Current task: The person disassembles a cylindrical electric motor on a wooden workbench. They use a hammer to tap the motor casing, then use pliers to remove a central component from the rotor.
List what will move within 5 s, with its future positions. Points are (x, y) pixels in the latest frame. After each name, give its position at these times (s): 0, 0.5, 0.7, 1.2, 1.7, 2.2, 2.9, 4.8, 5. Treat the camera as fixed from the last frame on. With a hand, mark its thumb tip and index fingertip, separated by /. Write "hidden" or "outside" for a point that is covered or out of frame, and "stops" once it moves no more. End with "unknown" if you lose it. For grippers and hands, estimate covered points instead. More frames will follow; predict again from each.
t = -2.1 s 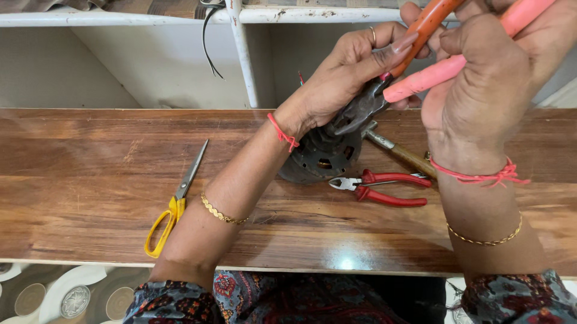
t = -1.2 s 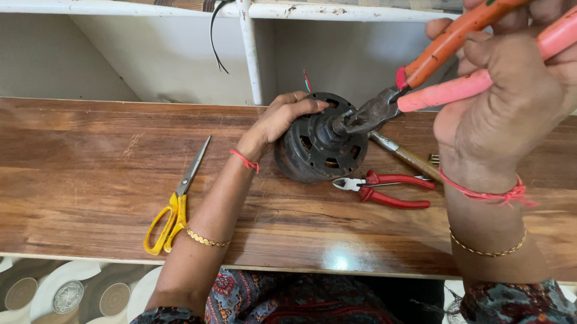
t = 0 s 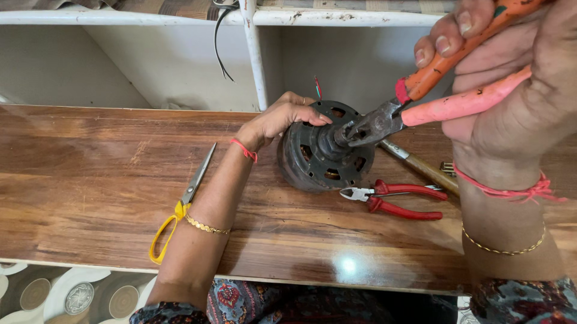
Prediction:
large pliers with orange and pink handles: (418, 100) (415, 101) (415, 101) (415, 100) (460, 79) (427, 73) (420, 72) (439, 58) (429, 61)
right hand: (525, 49)/(491, 29) (546, 49)/(482, 42) (546, 42)/(471, 45) outside/(502, 37) outside/(543, 42) outside/(526, 50) outside/(497, 57) outside outside

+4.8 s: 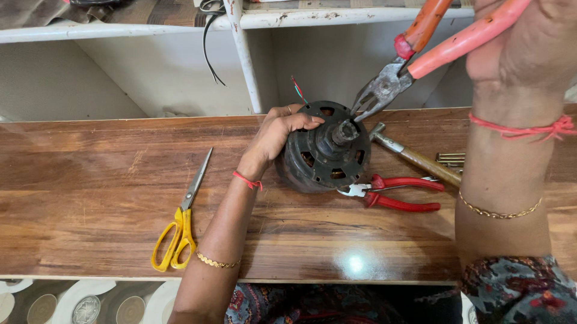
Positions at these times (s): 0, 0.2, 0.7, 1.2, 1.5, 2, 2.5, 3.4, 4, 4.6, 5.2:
large pliers with orange and pink handles: (420, 53) (411, 57) (417, 82) (425, 99) (401, 114) (404, 114) (394, 113) (388, 115) (377, 113) (396, 54) (412, 157)
left hand: (308, 121)/(317, 121) (308, 120)/(317, 122) (305, 118)/(314, 113) (306, 123)/(313, 115) (310, 126)/(319, 118) (309, 123)/(317, 119) (309, 125)/(317, 120) (305, 125)/(315, 125) (313, 128)/(325, 129) (317, 122)/(327, 125) (321, 117)/(331, 119)
right hand: outside outside (536, 4)/(497, 9) (516, 58)/(483, 55) (475, 73)/(450, 69) (484, 71)/(455, 67) (467, 67)/(442, 64) (469, 59)/(437, 64) (452, 34)/(408, 58) outside/(380, 14) (392, 172)/(388, 161)

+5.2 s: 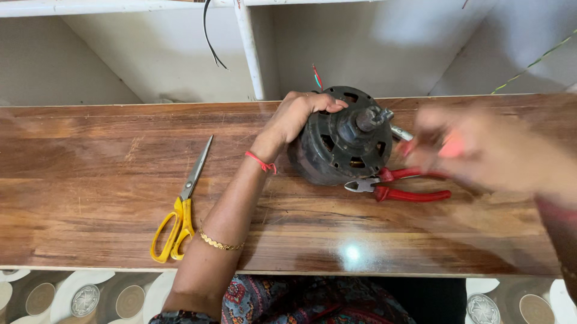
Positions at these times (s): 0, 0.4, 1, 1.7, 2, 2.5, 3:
large pliers with orange and pink handles: (433, 148) (425, 219) stops
right hand: (411, 164)/(406, 153) (357, 235)/(382, 206) (356, 129)/(372, 114) (362, 143)/(373, 115) (371, 141)/(367, 117) (358, 135)/(387, 113) (362, 137)/(390, 119)

